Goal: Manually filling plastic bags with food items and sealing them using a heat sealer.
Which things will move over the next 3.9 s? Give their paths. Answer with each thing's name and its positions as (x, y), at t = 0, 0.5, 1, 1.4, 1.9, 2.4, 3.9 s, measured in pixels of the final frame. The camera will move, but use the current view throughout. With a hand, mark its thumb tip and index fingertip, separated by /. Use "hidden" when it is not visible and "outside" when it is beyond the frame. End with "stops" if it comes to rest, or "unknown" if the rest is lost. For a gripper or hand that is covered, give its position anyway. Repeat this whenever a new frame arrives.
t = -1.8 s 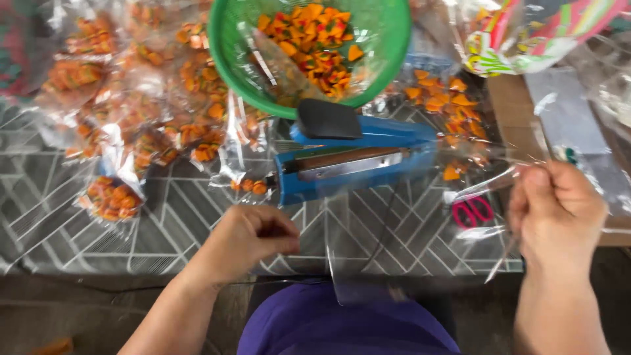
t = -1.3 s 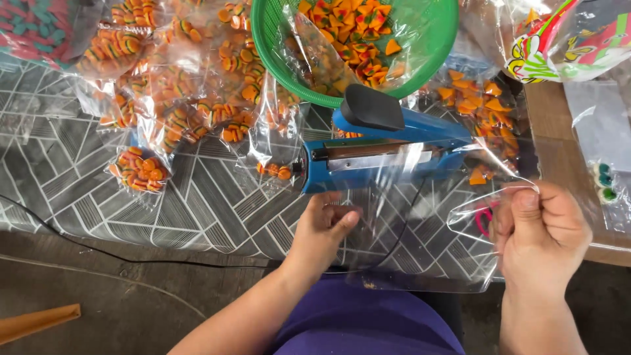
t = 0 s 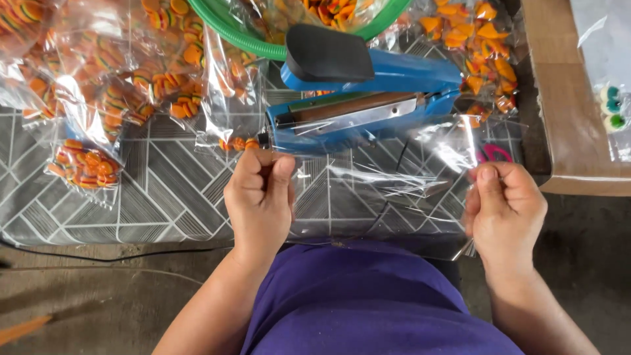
large clear plastic bag: (385, 187) (373, 193) (369, 180) (359, 185) (331, 197) (332, 194) (352, 180)
left hand: (285, 161)/(284, 175) (273, 158)/(279, 170) (266, 166)/(263, 142) (327, 235)/(306, 204) (276, 225)/(243, 193) (223, 214)/(186, 204) (277, 248)/(282, 220)
right hand: (486, 167)/(472, 180) (470, 162)/(458, 176) (472, 152)/(461, 162) (446, 167)/(437, 186) (435, 183)/(428, 195) (438, 186)/(432, 195) (422, 167)/(418, 176)

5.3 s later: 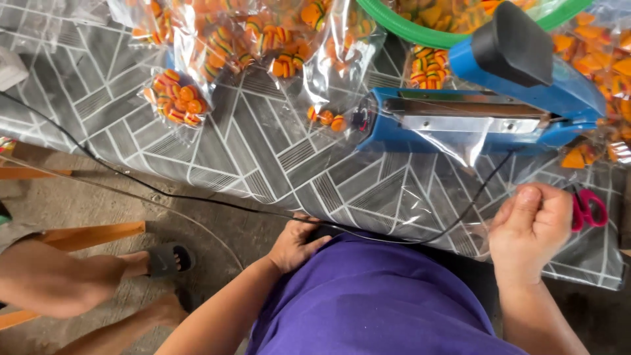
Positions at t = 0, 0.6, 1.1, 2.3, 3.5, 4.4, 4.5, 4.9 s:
large clear plastic bag: (429, 182) (425, 189) (428, 196) (503, 234) (519, 221) (568, 236) (566, 228) (558, 213)
small packet of orange gummies: (578, 157) (578, 157) (578, 157) (578, 157) (567, 166) (569, 198) (533, 206) (519, 199)
left hand: (330, 237)/(328, 233) (348, 165)/(333, 129) (332, 157)/(310, 176) (556, 305)/(532, 340) (500, 192)/(541, 203) (571, 204)/(616, 184) (556, 199)/(601, 168) (527, 195)/(584, 148)
right hand: (533, 188)/(524, 194) (542, 194)/(528, 193) (549, 204)/(532, 202) (507, 338)/(500, 327) (601, 170)/(602, 156) (624, 204)/(609, 172) (576, 225)/(579, 173) (622, 174)/(606, 159)

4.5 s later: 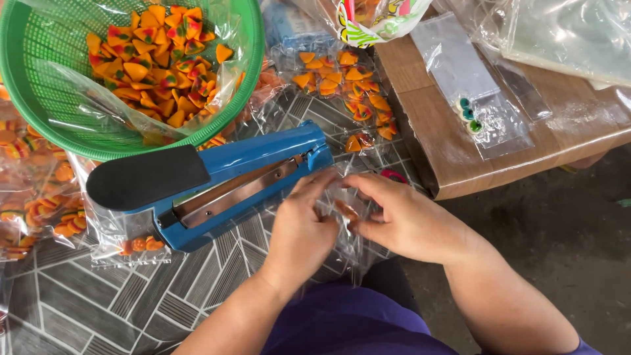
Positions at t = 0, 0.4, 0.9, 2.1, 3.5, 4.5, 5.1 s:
large clear plastic bag: (347, 232) (333, 226) (341, 226) (349, 231) (320, 224) (324, 226) (313, 214)
small packet of orange gummies: (346, 211) (330, 213) (341, 222) (348, 228) hidden hidden hidden
small packet of orange gummies: (359, 143) (351, 142) (378, 131) hidden hidden hidden hidden
small packet of orange gummies: (385, 125) (385, 125) hidden (349, 163) hidden hidden hidden
small packet of orange gummies: (359, 108) (359, 108) (359, 108) (359, 108) (348, 108) (316, 209) hidden
small packet of orange gummies: (351, 65) (351, 65) (351, 65) (351, 65) (351, 65) (351, 65) (353, 84)
left hand: (326, 216)/(342, 174) (305, 225)/(320, 168) (323, 211)/(338, 160) (327, 215)/(346, 177) (298, 223)/(306, 158) (314, 237)/(323, 166) (289, 226)/(294, 153)
right hand: (351, 226)/(336, 183) (362, 168)/(346, 163) (377, 133)/(382, 122) (373, 188)/(370, 167) (343, 126)/(362, 118) (337, 228)/(330, 237) (360, 93)/(343, 75)

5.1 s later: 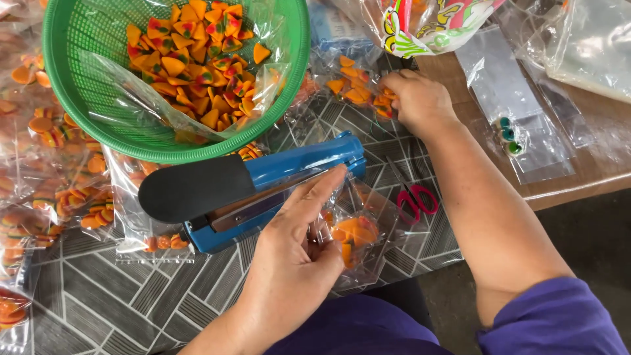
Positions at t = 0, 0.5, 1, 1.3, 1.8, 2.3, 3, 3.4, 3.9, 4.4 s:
large clear plastic bag: (357, 235) (364, 240) (357, 235) (355, 235) (364, 241) (350, 236) (354, 245) (347, 237) stops
small packet of orange gummies: (390, 94) (365, 236) hidden hidden hidden hidden hidden hidden hidden hidden
small packet of orange gummies: (383, 106) (383, 106) (388, 96) (387, 100) (379, 237) hidden hidden hidden hidden hidden
small packet of orange gummies: (352, 69) (352, 69) (352, 69) (352, 69) (352, 69) (349, 70) (353, 225) hidden hidden hidden
small packet of orange gummies: (358, 94) (358, 94) (358, 94) (358, 94) (358, 94) (358, 94) (358, 94) (368, 115) hidden hidden
left hand: (330, 244)/(342, 169) (353, 254)/(372, 174) (328, 252)/(341, 172) (320, 252)/(335, 171) (344, 251)/(366, 171) (317, 256)/(329, 173) (338, 262)/(358, 180) (316, 260)/(326, 179) (308, 252)/(324, 172) (316, 250)/(330, 172)
right hand: (396, 103)/(380, 84) (382, 237)/(366, 217) (373, 113)/(392, 82) (396, 105)/(385, 94) (390, 239)/(381, 216) (353, 118)/(348, 64) (374, 250)/(354, 232) (362, 119)/(375, 97) (369, 130)/(364, 118) (350, 102)/(335, 86)

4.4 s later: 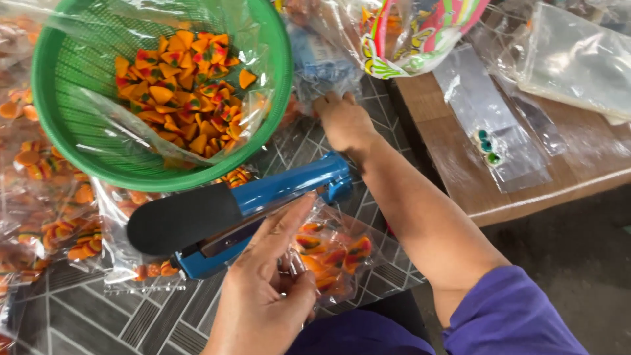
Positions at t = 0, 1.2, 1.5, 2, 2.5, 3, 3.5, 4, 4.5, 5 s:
large clear plastic bag: (335, 256) (417, 285) (450, 259) (502, 224) (408, 140) (397, 147) stops
small clear bag with yellow and orange gummies: hidden hidden hidden hidden hidden hidden (434, 11) (360, 315) (310, 296) (256, 271)
left hand: (303, 275)/(313, 196) (418, 301)/(407, 191) (511, 258)/(496, 189) (439, 256)/(368, 159) (386, 304)/(394, 260) (318, 320)/(312, 290) (312, 311)/(308, 283) (362, 330)/(371, 287) (316, 277)/(325, 282) (285, 302)/(289, 289)
right hand: (334, 123)/(319, 108) (459, 249)/(406, 233) (482, 237)/(493, 213) (541, 71)/(544, 57) (507, 79)/(507, 79) (401, 40)/(400, 34) outside (406, 234)/(391, 220) (319, 245)/(321, 224) (269, 238)/(268, 227)

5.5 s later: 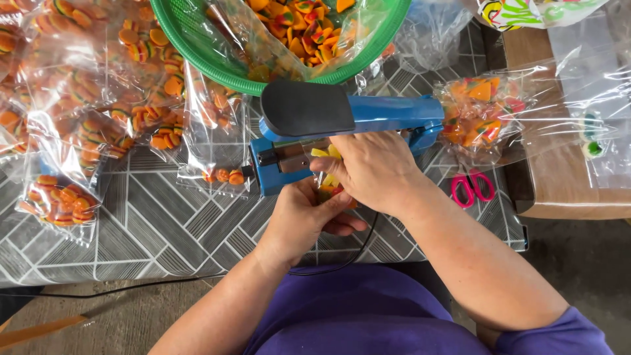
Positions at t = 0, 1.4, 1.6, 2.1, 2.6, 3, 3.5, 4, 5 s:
blue heat sealer: (340, 133) (334, 145) (334, 145) (333, 146) (332, 146) (330, 146) (330, 147) (333, 144) (346, 133)
small clear bag with yellow and orange gummies: (328, 168) (341, 171) (339, 171) stops
right hand: (311, 162)/(341, 154) (332, 96)/(372, 135) (335, 87)/(381, 138) (339, 91)/(382, 140) (339, 90)/(379, 139) (339, 90)/(378, 138) (342, 89)/(378, 137) (344, 84)/(372, 130) (356, 176)/(335, 139)

